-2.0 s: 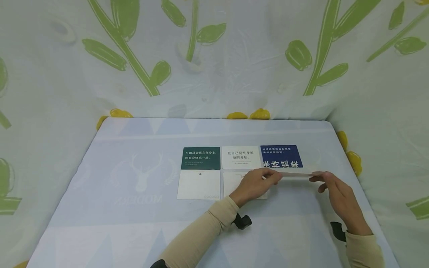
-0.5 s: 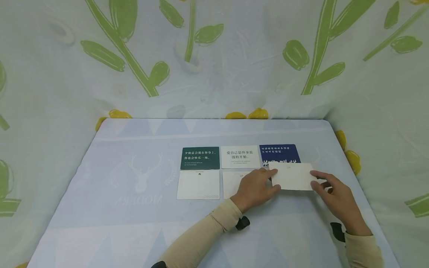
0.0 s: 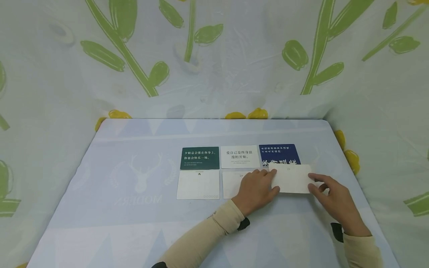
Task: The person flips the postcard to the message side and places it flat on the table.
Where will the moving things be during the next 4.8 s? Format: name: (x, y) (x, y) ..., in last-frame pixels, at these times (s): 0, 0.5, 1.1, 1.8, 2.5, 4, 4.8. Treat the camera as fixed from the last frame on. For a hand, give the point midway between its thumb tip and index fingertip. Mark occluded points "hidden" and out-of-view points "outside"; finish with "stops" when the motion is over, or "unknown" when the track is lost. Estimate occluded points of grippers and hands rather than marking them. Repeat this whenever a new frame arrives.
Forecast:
left hand: (276, 179) (273, 187) (272, 190) (269, 181) (235, 171) (185, 156) (186, 156)
right hand: (309, 182) (305, 189) (303, 192) (307, 183) (283, 173) (242, 161) (223, 160)

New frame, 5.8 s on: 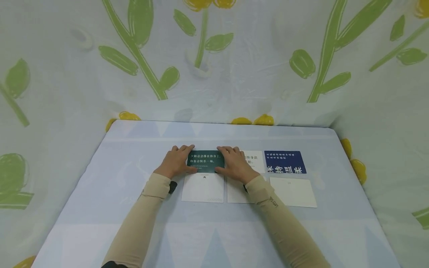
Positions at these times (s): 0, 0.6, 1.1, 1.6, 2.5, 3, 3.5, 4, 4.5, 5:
left hand: (193, 158) (194, 159) (192, 158) (188, 154) stops
right hand: (215, 158) (214, 159) (213, 158) (212, 159) (215, 157) (223, 155) stops

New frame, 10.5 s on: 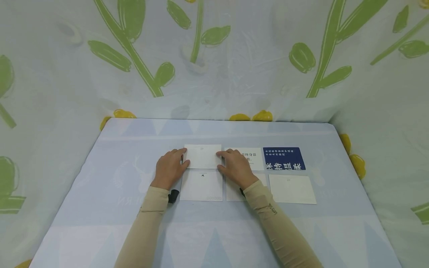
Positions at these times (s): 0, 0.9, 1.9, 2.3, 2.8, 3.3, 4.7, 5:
dark green postcard with white back: (202, 156) (203, 157) (203, 157) (203, 158) (213, 159) stops
left hand: (185, 156) (185, 157) (186, 160) (186, 160) (186, 158) (191, 159) (210, 158) (215, 157)
right hand: (216, 161) (217, 163) (217, 164) (218, 164) (219, 162) (225, 160) (245, 156) (250, 156)

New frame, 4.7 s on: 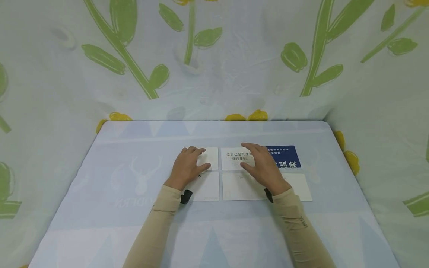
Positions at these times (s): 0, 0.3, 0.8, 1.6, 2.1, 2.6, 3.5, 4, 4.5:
left hand: (205, 158) (211, 158) (216, 158) (224, 158) (225, 157) (225, 158) (226, 157) (223, 149) (222, 154)
right hand: (241, 155) (246, 155) (252, 157) unknown

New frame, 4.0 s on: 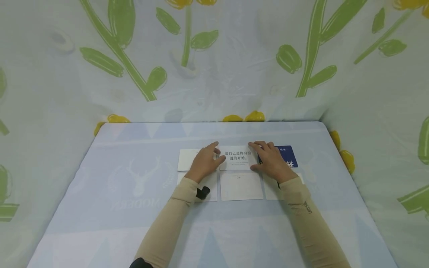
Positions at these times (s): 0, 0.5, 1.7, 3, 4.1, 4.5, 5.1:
left hand: (220, 150) (219, 154) (219, 156) (221, 159) (223, 155) (222, 155) (221, 152)
right hand: (249, 156) (250, 156) (258, 153) (259, 158) (258, 156) (259, 155) (261, 152)

